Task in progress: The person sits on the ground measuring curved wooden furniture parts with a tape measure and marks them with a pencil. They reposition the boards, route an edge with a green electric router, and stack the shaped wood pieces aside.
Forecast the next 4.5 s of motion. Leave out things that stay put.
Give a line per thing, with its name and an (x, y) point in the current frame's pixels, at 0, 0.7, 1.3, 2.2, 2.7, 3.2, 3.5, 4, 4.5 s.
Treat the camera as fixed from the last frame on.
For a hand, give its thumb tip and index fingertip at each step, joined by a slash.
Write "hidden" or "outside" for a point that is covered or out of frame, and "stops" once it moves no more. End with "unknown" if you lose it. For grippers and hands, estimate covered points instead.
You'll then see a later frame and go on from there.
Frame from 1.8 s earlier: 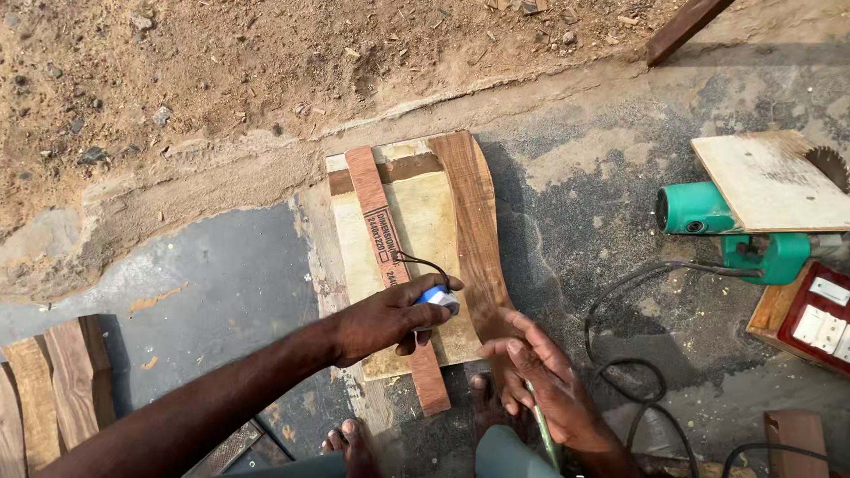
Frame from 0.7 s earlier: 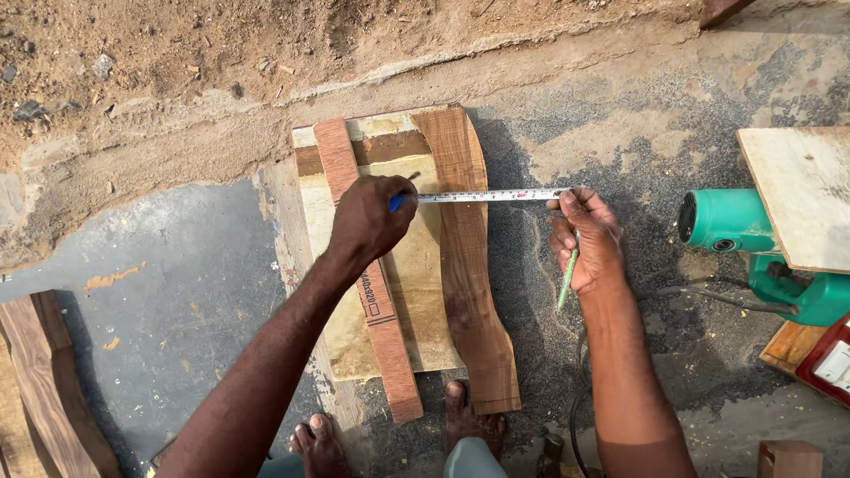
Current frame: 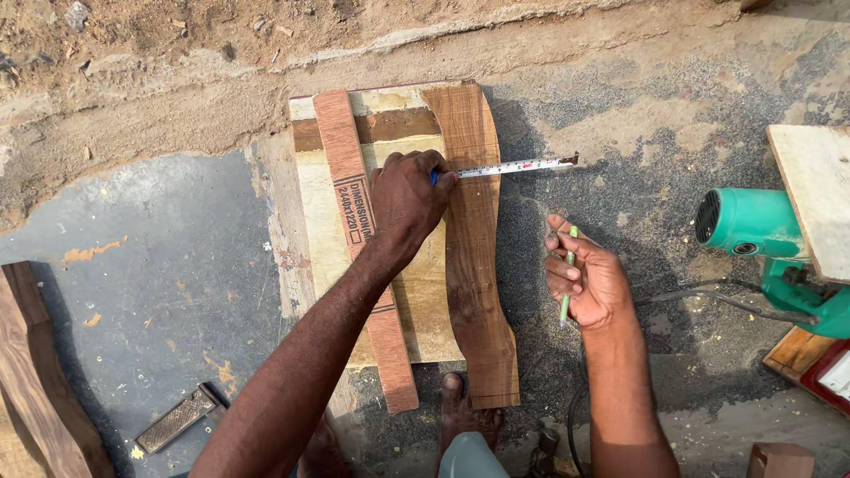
blue tape measure: (434, 177) (436, 176) (444, 173) (441, 173) (443, 173) (438, 146) stops
green pen: (568, 272) (599, 254) (538, 197) (536, 193) (539, 191) (590, 219) (591, 220) stops
left hand: (453, 178)/(441, 180) (457, 176)/(444, 180) (458, 174)/(445, 174) (459, 173)/(448, 174) (461, 172)/(450, 174) (461, 149)/(450, 149) (456, 149)/(450, 148) stops
right hand: (569, 229)/(553, 218) (601, 247)/(598, 252) (501, 191)/(503, 176) (504, 187)/(505, 173) (504, 186)/(503, 173) (557, 206)/(555, 198) (558, 209)/(556, 200) (560, 205)/(560, 196) (561, 201)/(561, 194)

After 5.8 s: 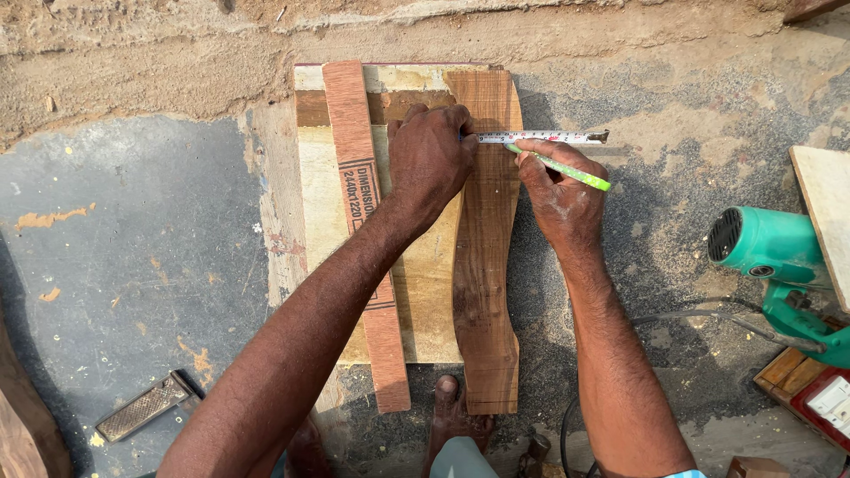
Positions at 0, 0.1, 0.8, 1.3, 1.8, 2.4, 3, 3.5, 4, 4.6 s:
blue tape measure: (465, 135) (465, 136) (447, 138) (190, 288) stops
green pen: (558, 166) (557, 166) (627, 223) (538, 415) stops
printed plywood strip: (365, 232) (365, 232) (365, 232) (365, 232) (451, 225) (464, 222) (464, 224) (464, 224) (466, 216) (457, 231)
left hand: (472, 141)/(466, 138) (470, 141)/(464, 139) (459, 136)/(453, 136) (267, 209)/(239, 194) (467, 152)/(443, 106) (481, 156)/(463, 115) (481, 155)/(462, 115) (478, 156)/(460, 116) (467, 254)/(466, 127) (472, 267)/(460, 145)
right hand: (522, 159)/(521, 145) (521, 159)/(520, 145) (583, 209)/(577, 198) (439, 388)/(462, 346) (425, 331)/(458, 296) (441, 327)/(473, 289) (440, 324)/(473, 287) (440, 324)/(470, 285) (442, 335)/(471, 300) (439, 344)/(467, 303)

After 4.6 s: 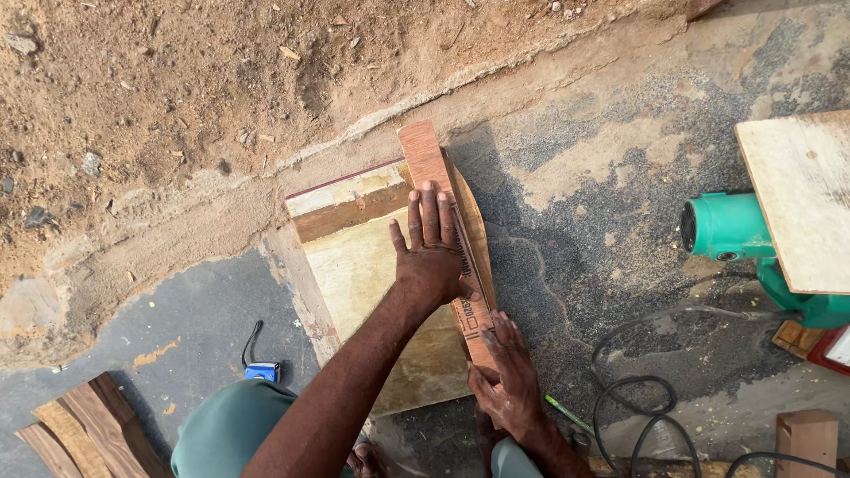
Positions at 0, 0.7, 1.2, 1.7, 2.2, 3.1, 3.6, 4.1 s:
printed plywood strip: (460, 266) (468, 274) (474, 268) (475, 267) (476, 269) (478, 277) (473, 277) (473, 271)
green electric saw with plywood base: (780, 231) (780, 231) (768, 172) (593, 268) (577, 271) (562, 232) (549, 182) (652, 113)
left hand: (478, 297)/(438, 198) (481, 290)/(444, 189) (485, 287)/(455, 183) (487, 285)/(454, 182) (491, 288)/(456, 187) (486, 280)/(455, 192) (482, 289)/(454, 196) (488, 294)/(453, 190)
right hand: (470, 367)/(483, 329) (836, 321)/(767, 310) outside (599, 306)/(627, 252) (576, 311)/(599, 260) (563, 272)/(585, 221) (544, 215)/(570, 161) (663, 148)/(712, 82)

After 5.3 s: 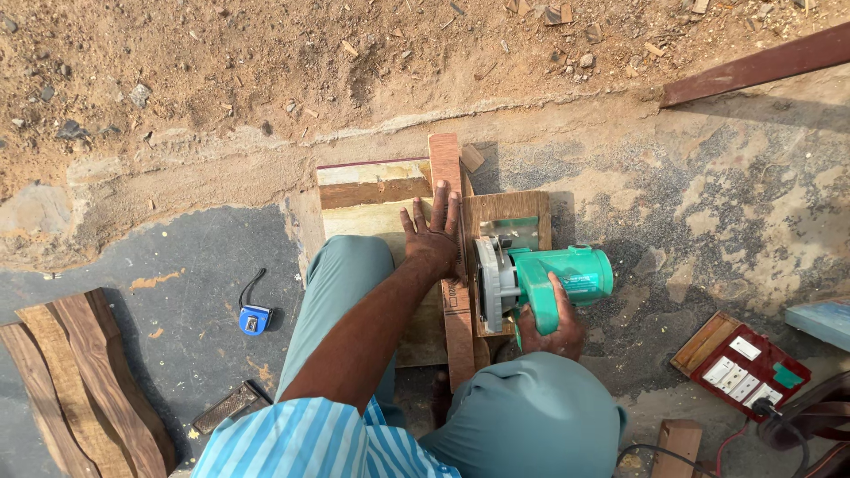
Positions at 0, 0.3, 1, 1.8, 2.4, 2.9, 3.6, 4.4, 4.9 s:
printed plywood strip: (454, 266) (455, 267) (455, 254) (450, 272) (396, 287) (362, 289) stops
curved brown wooden piece: (477, 339) (477, 339) (477, 339) (477, 339) (477, 339) (462, 300) (433, 327) (67, 396) (62, 396)
green electric saw with plywood base: (534, 279) (533, 253) (551, 124) (699, 245) (668, 304) stops
left hand: (462, 284)/(451, 196) (465, 278)/(454, 196) (463, 279)/(455, 189) (490, 249)/(464, 174) (429, 215)/(404, 178) (408, 215)/(439, 200) (340, 321)/(443, 240) (90, 382)/(29, 387) outside
right hand: (527, 306)/(552, 271) (528, 286)/(551, 249) (556, 137)/(590, 99) (736, 272)/(728, 266) (471, 356)/(531, 319) (505, 370)/(536, 345) (482, 356)/(509, 299) (379, 309)/(379, 276) unknown

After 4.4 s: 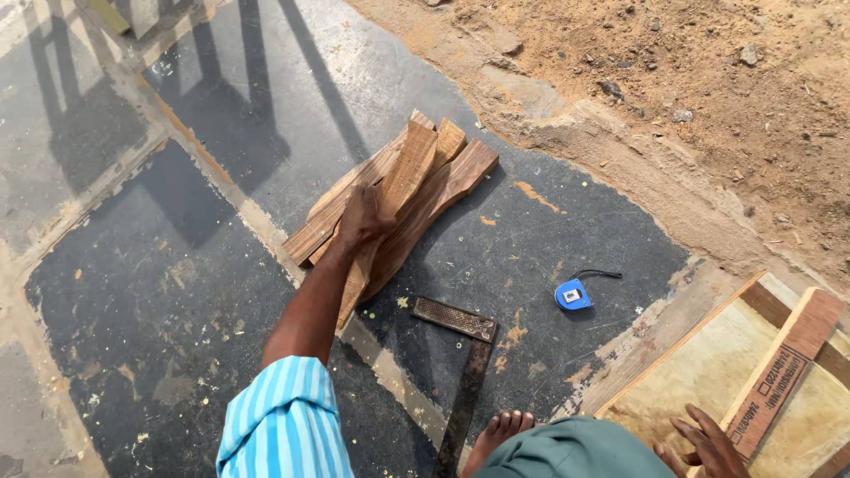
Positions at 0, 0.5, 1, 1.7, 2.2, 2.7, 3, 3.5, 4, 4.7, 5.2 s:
blue tape measure: (572, 295) (572, 295) (572, 295) (572, 295) (572, 295) (572, 295) (572, 295) (572, 295) (615, 328) outside outside
curved dark-grained wooden piece: hidden outside outside (446, 280) outside outside outside outside outside outside outside
left hand: (400, 221)/(376, 184) outside outside (478, 375)/(434, 325) (799, 414)/(764, 395) (844, 384)/(798, 383) (849, 408)/(813, 404) (645, 304)/(646, 277) (610, 311)/(594, 311) outside/(712, 465) (745, 474)/(734, 461)

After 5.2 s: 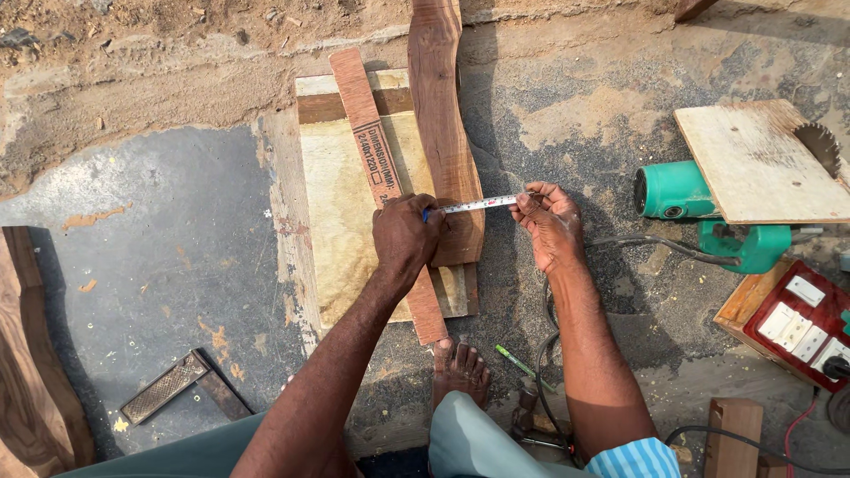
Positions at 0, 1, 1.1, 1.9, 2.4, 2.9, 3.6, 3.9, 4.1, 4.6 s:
blue tape measure: (428, 214) (430, 212) (430, 211) (433, 210) (434, 209) (433, 210) (428, 201) (425, 186) stops
green pen: (522, 365) (516, 353) (525, 337) (508, 222) (508, 221) (509, 219) (556, 229) (556, 242) stops
left hand: (441, 213)/(434, 209) (439, 212)/(436, 214) (440, 213)/(437, 214) (441, 212)/(437, 212) (442, 211)/(437, 211) (442, 211)/(437, 209) (440, 203)/(435, 204) (437, 188)/(432, 184) stops
right hand: (520, 194)/(528, 184) (520, 363)/(532, 368) (530, 342)/(534, 348) (487, 222)/(486, 207) (487, 220)/(487, 207) (488, 219)/(488, 207) (538, 226)/(535, 215) (539, 241)/(536, 232) (538, 241)/(534, 233) (538, 235)/(535, 225)

